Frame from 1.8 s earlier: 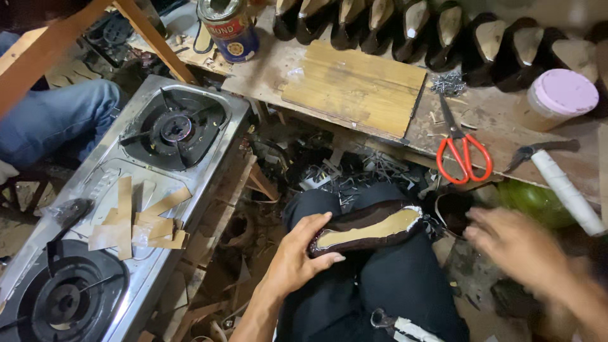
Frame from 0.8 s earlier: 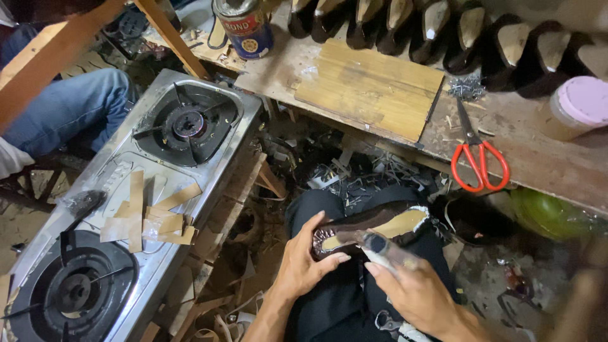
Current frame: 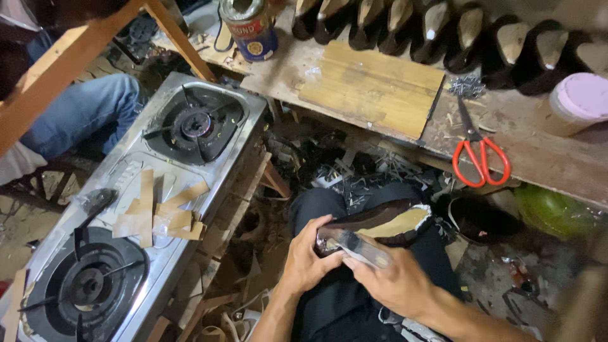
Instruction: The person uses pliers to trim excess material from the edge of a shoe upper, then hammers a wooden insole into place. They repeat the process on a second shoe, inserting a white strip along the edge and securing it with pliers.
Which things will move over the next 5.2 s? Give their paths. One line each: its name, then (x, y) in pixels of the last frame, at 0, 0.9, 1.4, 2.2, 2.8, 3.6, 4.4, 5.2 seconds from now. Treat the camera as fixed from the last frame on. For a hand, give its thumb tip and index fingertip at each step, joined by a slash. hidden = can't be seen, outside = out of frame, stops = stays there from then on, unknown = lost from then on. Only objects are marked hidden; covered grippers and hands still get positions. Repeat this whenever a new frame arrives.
brown shoe on a wooden last: (374, 226) (373, 228) (386, 227) (386, 233) (385, 232) (297, 179) (333, 177) (359, 193)
hammer with white-wrapped handle: (366, 253) (406, 252) (558, 288) (528, 237) (571, 171) (561, 145) stops
left hand: (344, 256)/(330, 217) (352, 258)/(331, 217) (360, 233)/(367, 205) (355, 238)/(362, 207) (359, 245)/(367, 207) (274, 180)/(313, 165) (305, 165)/(346, 157) (329, 196)/(382, 198)
right hand: (352, 266)/(347, 247) (389, 267)/(383, 247) (480, 275)/(470, 270) (467, 244)/(462, 232) (547, 190)/(567, 172) (388, 297)/(381, 288) (370, 286)/(367, 273) (372, 289)/(366, 278)

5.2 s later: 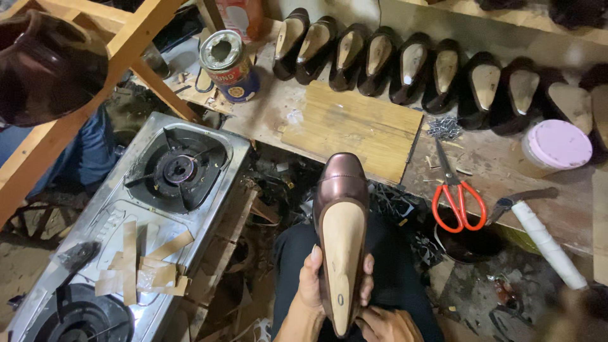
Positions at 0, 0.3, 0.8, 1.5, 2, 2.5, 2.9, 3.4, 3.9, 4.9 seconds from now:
brown shoe on a wooden last: (342, 237) (346, 244) (364, 251) (346, 267) (344, 261) (344, 261) (344, 261) (344, 261) (343, 268) (345, 257)
tan cardboard strip: (129, 262) (129, 262) (129, 262) (129, 262) (128, 240) (123, 224) (149, 166) (226, 182) (365, 252) (345, 254)
left hand: (311, 247)/(364, 245) (313, 255)/(365, 273) (362, 283)/(357, 233) (303, 277)/(295, 256) (139, 254)/(117, 258) (121, 242)/(113, 231) (158, 182)/(167, 183) (210, 212)/(205, 193) (307, 297)/(301, 263) (319, 257)/(308, 237)
right hand: (360, 323)/(354, 310) (357, 323)/(350, 308) (356, 323)/(353, 308) (362, 316)/(359, 303) (352, 306)/(349, 292) (345, 313)/(343, 298) (348, 307)/(341, 287) (361, 299)/(355, 269) (406, 253)/(403, 242) (381, 246)/(378, 237)

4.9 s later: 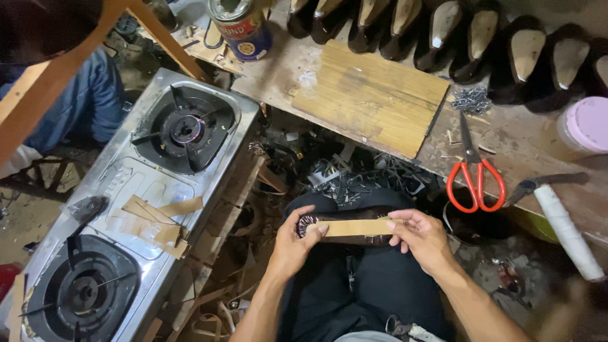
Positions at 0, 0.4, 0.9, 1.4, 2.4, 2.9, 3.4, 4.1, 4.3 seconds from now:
brown shoe on a wooden last: (351, 232) (354, 228) (356, 227) (354, 228) (358, 228) (356, 226) (389, 225) (357, 260) (365, 267)
hammer with white-wrapped handle: (561, 220) (561, 220) (524, 243) (429, 275) (370, 268) (545, 215) (582, 231) stops
left hand: (324, 229)/(315, 209) (323, 228)/(315, 212) (324, 227)/(317, 211) (323, 228)/(316, 212) (298, 214)/(314, 210) (317, 217)/(316, 212) (363, 249)/(390, 250) (314, 226)/(349, 204) (323, 249)/(355, 212)
right hand: (390, 223)/(387, 215) (504, 201)/(514, 196) (499, 255)/(507, 238) (407, 280)/(405, 266) (356, 278)/(360, 252) (527, 225)/(553, 215) (414, 277)/(431, 223) (357, 307)/(384, 266) (372, 293)/(383, 254)

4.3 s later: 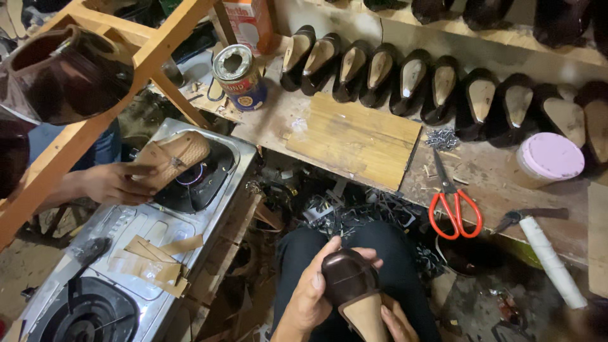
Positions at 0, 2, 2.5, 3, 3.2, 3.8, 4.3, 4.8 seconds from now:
bare wooden shoe last: hidden hidden hidden hidden outside (340, 248) (233, 153) (129, 154)

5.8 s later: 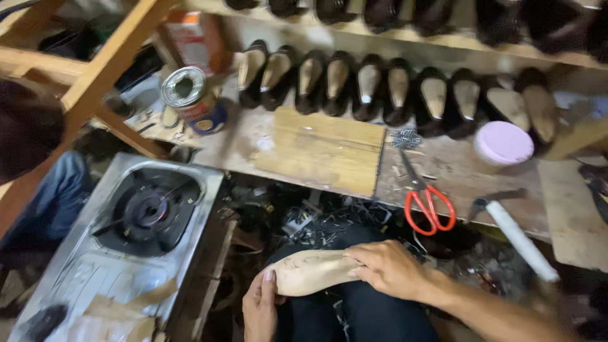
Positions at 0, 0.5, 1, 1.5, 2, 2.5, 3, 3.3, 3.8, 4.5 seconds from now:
bare wooden shoe last: (318, 271) (338, 270) (329, 253) (332, 257) (321, 255) (326, 256) (343, 264) (355, 266) (351, 267) (350, 267)
glossy brown shoe upper: (27, 128) (27, 128) (27, 128) (64, 83) (225, 184) (247, 250) (309, 261) (326, 269) (321, 276) (317, 273)
left hand: (267, 272)/(277, 268) (290, 267)/(283, 260) (121, 151)/(68, 120) (94, 128)/(62, 106) (249, 260)/(247, 237) (285, 311)/(275, 295) (265, 277)/(273, 266) (282, 279)/(282, 275) (280, 273)/(280, 276) (277, 270)/(277, 274)
right hand: (352, 274)/(346, 255) (382, 269)/(380, 250) (369, 259)/(365, 250) (370, 285)/(366, 277) (336, 278)/(333, 259) (319, 305)/(303, 282) (393, 286)/(393, 268) (400, 274)/(395, 251) (393, 274)/(391, 253) (391, 272)/(389, 253)

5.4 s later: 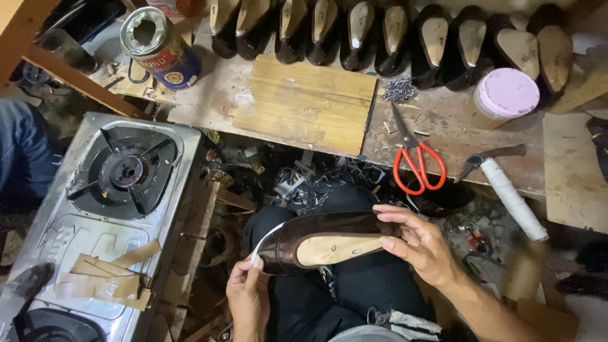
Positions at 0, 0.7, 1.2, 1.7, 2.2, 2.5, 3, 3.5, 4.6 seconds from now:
bare wooden shoe last: (339, 249) (338, 259) (330, 224) stops
glossy brown shoe upper: (309, 242) (308, 252) (296, 233) (293, 229) (292, 231) (299, 234) stops
small clear plastic piece: hidden hidden hidden (282, 81) (296, 92) (311, 103) (343, 103) (336, 127) (322, 194)
small clear plastic piece: hidden hidden hidden hidden hidden (274, 103) (298, 124) (322, 146) hidden
left hand: (254, 260)/(256, 261) (253, 261)/(254, 262) (258, 238)/(259, 239) (261, 227)/(263, 231) (256, 229)/(240, 220) (295, 195)/(280, 174) (305, 129)/(287, 98) (319, 139)/(322, 123) (315, 187)/(326, 180)
right hand: (387, 243)/(382, 221) (389, 266)/(374, 243) (350, 191)/(347, 169) (279, 100)/(277, 92) (290, 87)/(288, 85) (307, 94)/(303, 92) (348, 95)/(342, 95) (355, 122)/(347, 122) (337, 197)/(331, 186)

